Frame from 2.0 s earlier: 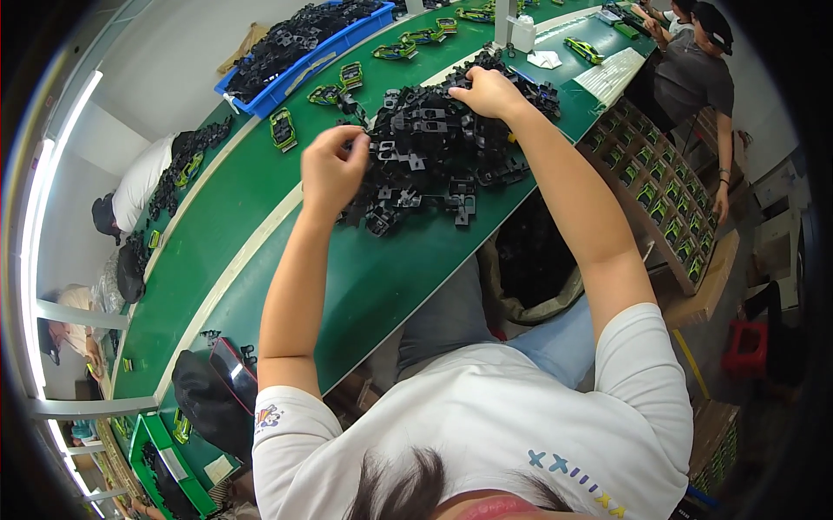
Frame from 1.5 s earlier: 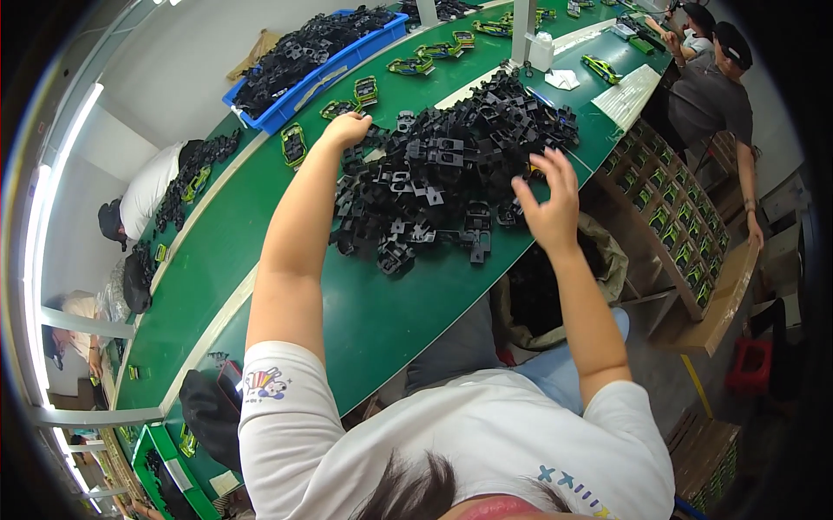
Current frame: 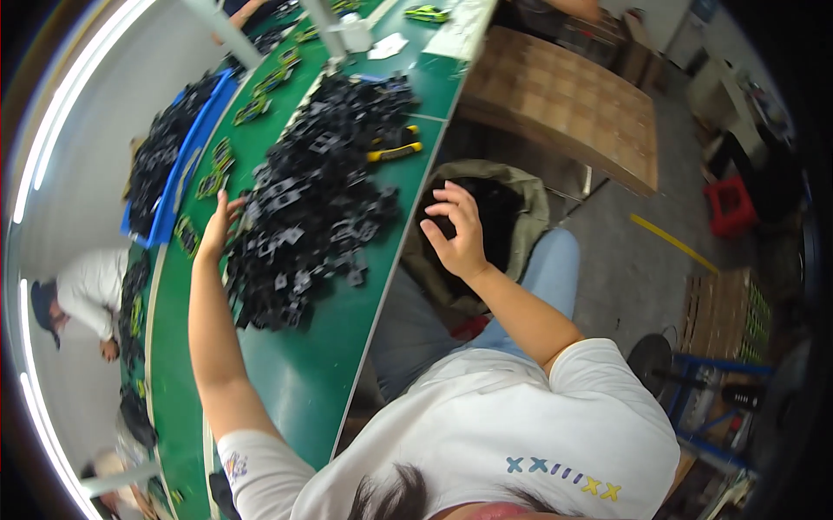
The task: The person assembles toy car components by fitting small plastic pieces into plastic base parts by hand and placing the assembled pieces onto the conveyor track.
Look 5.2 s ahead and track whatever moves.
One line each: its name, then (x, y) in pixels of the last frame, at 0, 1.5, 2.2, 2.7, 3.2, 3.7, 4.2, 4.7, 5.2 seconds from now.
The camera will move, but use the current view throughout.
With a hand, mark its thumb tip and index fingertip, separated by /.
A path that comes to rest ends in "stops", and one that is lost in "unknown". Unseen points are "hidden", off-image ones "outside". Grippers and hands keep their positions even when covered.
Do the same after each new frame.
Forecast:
brown cardboard divider tray: hidden outside (356, 515) outside hidden (110, 496) (680, 223) (764, 262) (675, 219)
left hand: (220, 191)/(241, 198) outside (388, 475)/(387, 478) outside outside outside (352, 440)/(283, 354) (786, 273)/(787, 204) (518, 257)/(516, 247)
right hand: (422, 223)/(431, 213) (505, 215)/(510, 213) (497, 213)/(506, 208) (453, 191)/(460, 186) (455, 191)/(458, 188) (433, 464)/(442, 468) (648, 327)/(683, 326) (736, 315)/(740, 312) (706, 215)/(706, 219)

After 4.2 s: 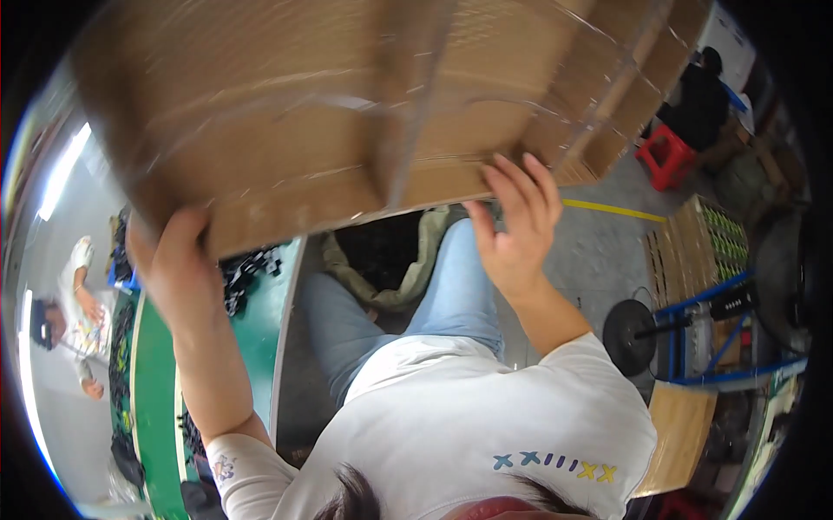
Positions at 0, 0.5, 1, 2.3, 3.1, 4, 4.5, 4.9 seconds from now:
brown cardboard divider tray: (377, 104) (648, 136) (582, 175) (495, 154) stops
black plastic car base: hidden hidden hidden (173, 295) (181, 330) (167, 411) (164, 395) (158, 391)
small black plastic seat piece: hidden hidden hidden hidden hidden (187, 392) (148, 379) (146, 391)
left hand: (183, 219)/(170, 182) (551, 66)/(521, 30) (393, 233)/(391, 228) (329, 274)/(319, 256) (185, 386)/(189, 387) (170, 407)/(169, 407) (175, 399)/(170, 397) (185, 391)/(183, 384)
right hand: (466, 207)/(478, 178) (635, 191)/(641, 188) (605, 153)/(608, 158) (410, 142)/(408, 136) (196, 333)/(184, 327) (221, 373)/(214, 378) (193, 354)/(187, 352) (185, 366)/(186, 362)

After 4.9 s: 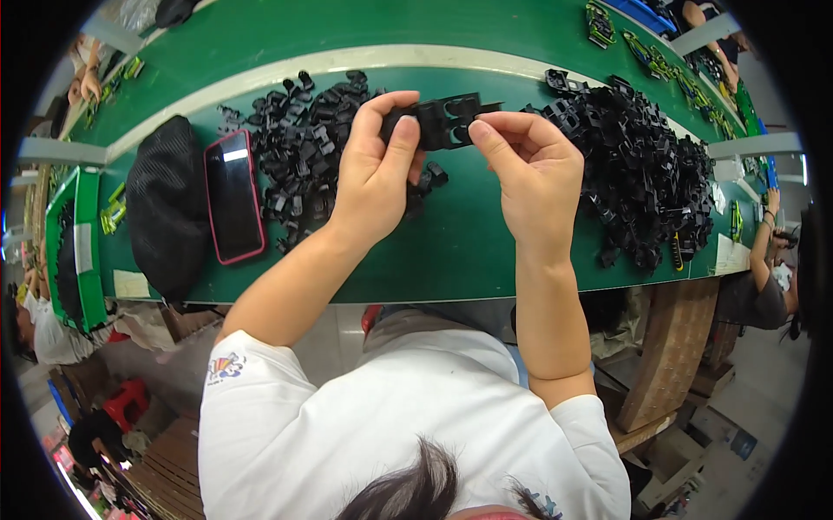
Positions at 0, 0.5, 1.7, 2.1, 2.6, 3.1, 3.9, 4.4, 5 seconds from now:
black plastic car base: (440, 122) (442, 146) (453, 161) (393, 13) outside outside hidden hidden hidden
small black plastic seat piece: (462, 120) (449, 146) (452, 170) (409, 3) outside outside hidden hidden hidden
black plastic car base: hidden hidden hidden hidden hidden (548, 88) (419, 68) (416, 101) (474, 173)
small black plastic seat piece: hidden hidden hidden hidden hidden hidden (426, 173) (467, 172) (507, 195)
left hand: (406, 117)/(411, 97) (429, 141)/(429, 115) (483, 164)/(467, 112) (394, 60)/(372, 19) outside (529, 84)/(557, 74) (373, 39)/(396, 37) (371, 73)/(393, 76) (456, 146)/(468, 148)
right hand: (472, 124)/(475, 121) (476, 133)/(489, 109) (511, 134)/(512, 110) (500, 138)/(525, 110) (476, 195)/(488, 183) (476, 193)/(485, 196) (424, 184)/(436, 164) (467, 179)/(478, 158) (508, 216)/(511, 169)

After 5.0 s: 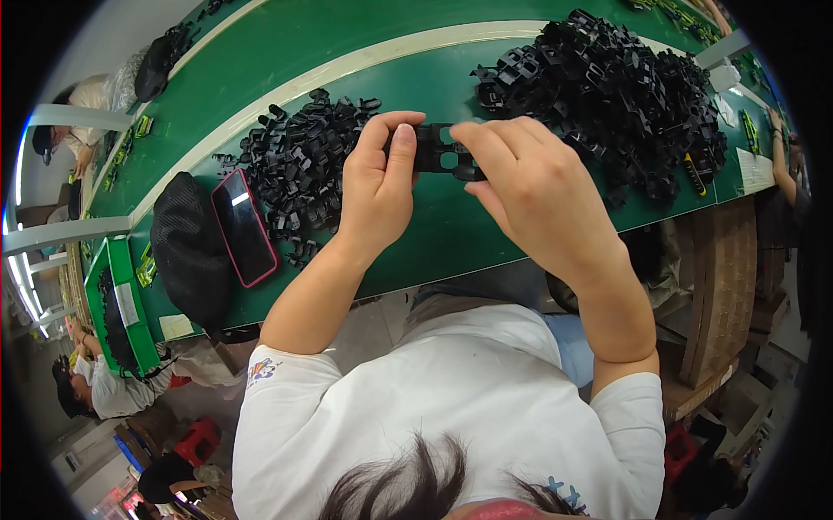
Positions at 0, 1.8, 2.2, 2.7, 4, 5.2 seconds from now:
black plastic car base: (437, 148) (460, 157) (383, 68) outside hidden hidden
small black plastic seat piece: (467, 159) (465, 155) (396, 63) outside hidden hidden
black plastic car base: hidden hidden hidden hidden (318, 76) (413, 140)
small black plastic seat piece: hidden hidden hidden hidden (397, 182) (485, 143)
left hand: (408, 128)/(424, 126) (450, 186)/(442, 129) (377, 100)/(359, 51) outside/(261, 0) (336, 77)/(333, 54) (400, 142)/(400, 122)
right hand: (480, 179)/(459, 131) (478, 161)/(478, 139) (468, 123)/(491, 78) (500, 183)/(509, 165) (392, 191)/(402, 166) (492, 163)/(505, 118)

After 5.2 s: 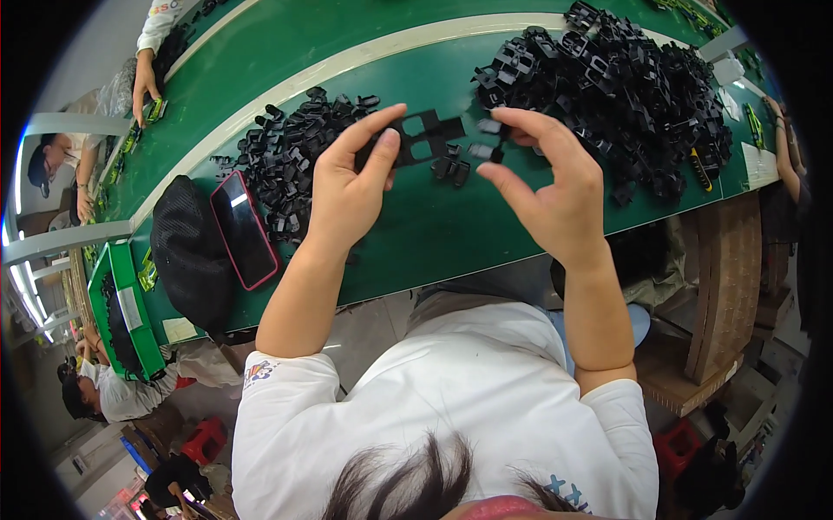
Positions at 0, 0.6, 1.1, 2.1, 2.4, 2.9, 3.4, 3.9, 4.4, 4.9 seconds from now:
black plastic car base: (414, 138) (441, 180) (446, 182) (444, 184) (446, 181) (456, 185) (452, 181) (429, 129) outside outside
small black plastic seat piece: (488, 140) (455, 181) (457, 184) (458, 184) (455, 181) (467, 184) (463, 181) (442, 128) outside outside
left hand: (400, 140)/(400, 120) (433, 165)/(437, 157) (426, 159)/(439, 152) (439, 173)/(445, 161) (439, 178)/(445, 163) (448, 186)/(443, 163) (435, 172)/(438, 158) (414, 178)/(400, 118) outside (500, 39)/(471, 27)
right hand: (496, 161)/(508, 114) (475, 209)/(441, 142) (466, 223)/(447, 152) (467, 216)/(478, 183) (466, 202)/(481, 161) (474, 190)/(476, 157) (476, 191)/(474, 163) (468, 138)/(477, 92) (476, 192)/(487, 189) (473, 185)/(486, 190)

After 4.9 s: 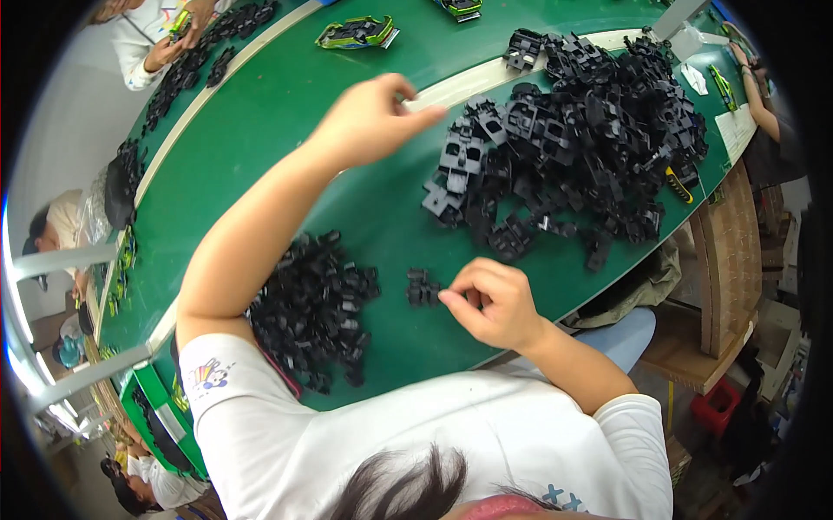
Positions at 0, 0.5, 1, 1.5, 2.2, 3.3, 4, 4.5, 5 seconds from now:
black plastic car base: (479, 123) (407, 149) (297, 261) (406, 299) (414, 310) (420, 307) (204, 93) (211, 68) (211, 68)
small black plastic seat piece: (424, 287) (424, 287) (419, 295) (435, 331) (421, 315) (428, 308) (208, 88) (213, 66) (213, 66)
black plastic car base: (456, 175) (456, 175) (456, 175) (456, 175) (456, 175) (456, 175) (456, 175) (456, 175) (402, 188)
left hand: (436, 112)/(403, 97) (423, 116)/(405, 80) (262, 252)/(259, 246) (389, 295)/(376, 271) (379, 311)/(388, 283) (393, 314)/(393, 283) (216, 100)/(191, 102) (228, 61)/(208, 55) (378, 196)/(410, 180)
right hand: (444, 294)/(458, 295) (433, 298)/(420, 265) (430, 292)/(406, 278) (445, 323)/(411, 305) (439, 348)/(421, 297) (438, 300)/(438, 280) (458, 319)/(463, 315) (449, 317)/(457, 312) (433, 291)/(419, 277)

